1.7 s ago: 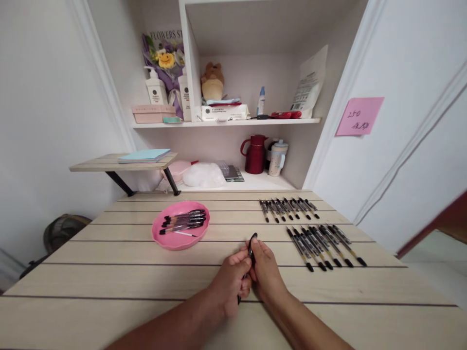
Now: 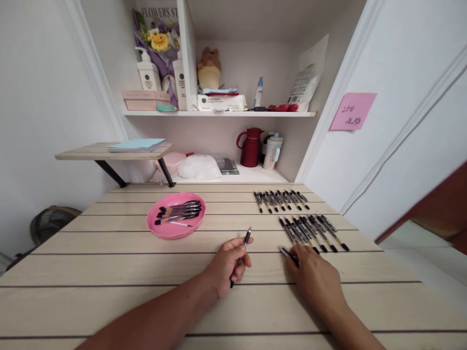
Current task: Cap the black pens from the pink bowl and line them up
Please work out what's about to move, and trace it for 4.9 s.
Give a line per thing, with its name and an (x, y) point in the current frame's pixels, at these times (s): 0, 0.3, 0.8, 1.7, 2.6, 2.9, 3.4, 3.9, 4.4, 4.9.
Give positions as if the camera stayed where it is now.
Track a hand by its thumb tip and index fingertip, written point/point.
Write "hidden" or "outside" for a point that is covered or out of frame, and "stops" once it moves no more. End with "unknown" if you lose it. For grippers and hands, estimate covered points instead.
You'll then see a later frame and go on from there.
clear pen cap with black clip: (287, 254) (283, 236) (276, 234) (281, 234) stops
left hand: (247, 249)/(252, 242) (247, 248)/(252, 242) (248, 247)/(253, 242) (252, 250)/(260, 249) (253, 248)/(260, 253) (254, 249)/(261, 251) (250, 248)/(260, 249) (253, 250)/(265, 253) (251, 250)/(264, 253) (250, 249)/(258, 252)
right hand: (292, 258)/(294, 260) (287, 240)/(290, 242) (281, 237)/(289, 245) (254, 232)/(256, 243) (260, 233)/(254, 236) (258, 233)/(256, 237) (260, 231)/(256, 237) (263, 228)/(259, 232) (262, 230)/(258, 234) (256, 229)/(253, 234)

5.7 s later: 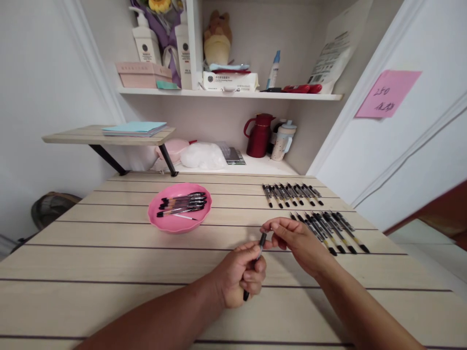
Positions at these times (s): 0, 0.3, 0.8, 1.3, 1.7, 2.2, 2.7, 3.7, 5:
black gel pen: (256, 261) (255, 260) (255, 261) (254, 259) (256, 258) (255, 260) (255, 259) (256, 259) (277, 245)
left hand: (261, 248)/(269, 246) (259, 247)/(267, 243) (260, 246)/(267, 242) (258, 245)/(266, 240) (260, 245)/(266, 242) (260, 245)/(267, 243) (260, 245)/(267, 243) (260, 245)/(267, 243) (280, 231)/(277, 233)
right hand: (274, 222)/(267, 226) (293, 219)/(294, 223) (291, 226)/(290, 227) (297, 235)/(294, 241) (294, 240)/(296, 242) (300, 239)/(299, 243) (307, 253)/(304, 259) (301, 245)/(308, 252) (284, 267)/(287, 271)

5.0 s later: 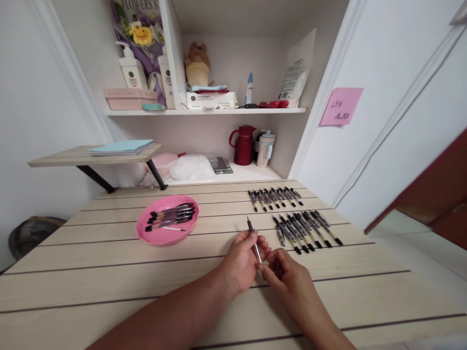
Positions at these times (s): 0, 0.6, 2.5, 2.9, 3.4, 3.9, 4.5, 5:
black gel pen: (255, 246) (280, 237) (266, 235) stops
black gel pen: hidden hidden (169, 210) (193, 205) (216, 215) stops
clear pen cap with black clip: hidden hidden hidden (201, 229) hidden hidden (225, 244) (243, 233)
left hand: (259, 233)/(257, 235) (265, 243)/(264, 239) (163, 277)/(174, 266) (180, 208)/(184, 205) (220, 211)/(220, 214) (219, 214)/(222, 215) stops
right hand: (264, 266)/(268, 270) (288, 254)/(287, 254) (185, 209)/(184, 212) (199, 220)/(199, 230) unknown

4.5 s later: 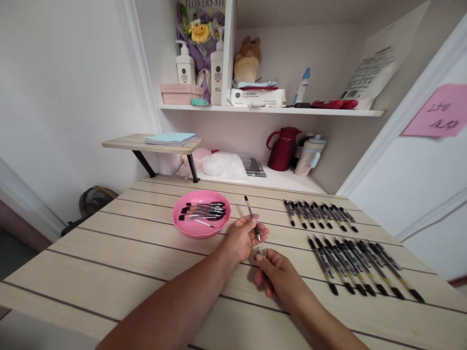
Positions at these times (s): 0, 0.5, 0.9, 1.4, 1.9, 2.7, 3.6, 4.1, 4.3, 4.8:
clear pen cap with black clip: (260, 253) (280, 245) (286, 202) (276, 205) (278, 205) stops
left hand: (257, 220)/(256, 217) (258, 220)/(255, 219) (258, 221)/(256, 220) (257, 220)/(256, 220) (257, 220)/(256, 219) (261, 223)/(258, 219) (270, 231)/(267, 228) stops
right hand: (254, 253)/(257, 264) (279, 249)/(280, 252) (291, 205)/(286, 202) (282, 206)/(274, 207) (277, 206)/(278, 206) (267, 233)/(268, 244) (272, 240)/(270, 246) (271, 239)/(273, 248) (269, 243)/(277, 246) (274, 238)/(276, 246)

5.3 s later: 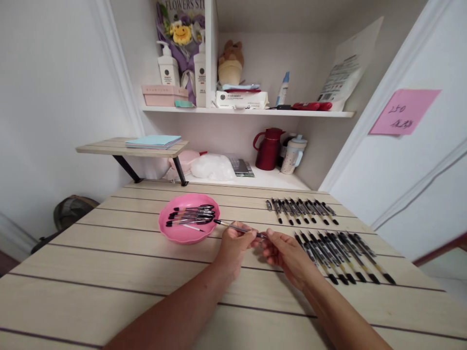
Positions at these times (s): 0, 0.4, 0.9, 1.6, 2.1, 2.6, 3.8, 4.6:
black gel pen: (238, 228) (249, 230) (254, 260) (254, 261) (247, 254) (244, 250) stops
left hand: (259, 233)/(251, 232) (265, 242)/(264, 228) (269, 247)/(268, 243) (269, 249)/(267, 238) (259, 239)/(254, 229) (254, 237)/(250, 227) stops
right hand: (264, 234)/(262, 241) (274, 232)/(273, 234) (272, 232)/(269, 236) (277, 228)/(276, 227) (263, 242)/(266, 251) (274, 221)/(278, 226) (272, 208)/(277, 209) (270, 209)/(275, 209)

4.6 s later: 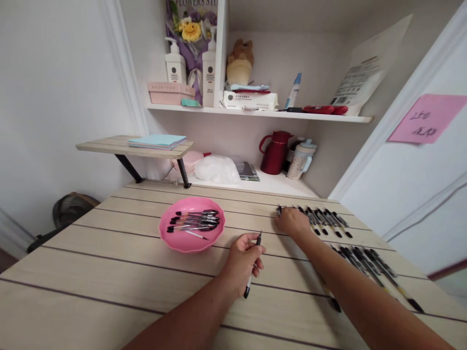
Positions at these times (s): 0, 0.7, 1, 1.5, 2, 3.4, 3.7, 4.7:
black gel pen: (252, 265) (253, 264) (253, 265) (253, 250) (276, 219) stops
left hand: (265, 249)/(259, 238) (264, 250)/(260, 238) (263, 249)/(260, 237) (255, 241)/(249, 232) (256, 240)/(254, 233) (261, 247)/(263, 240) (272, 249)/(272, 241) (290, 235)/(295, 228)
right hand: (278, 217)/(283, 217) (279, 213)/(282, 216) (272, 240)/(263, 235) (265, 270)/(262, 267) (280, 227)/(280, 226) (256, 280)/(253, 285) (263, 291)/(263, 293) (268, 305)/(264, 305)

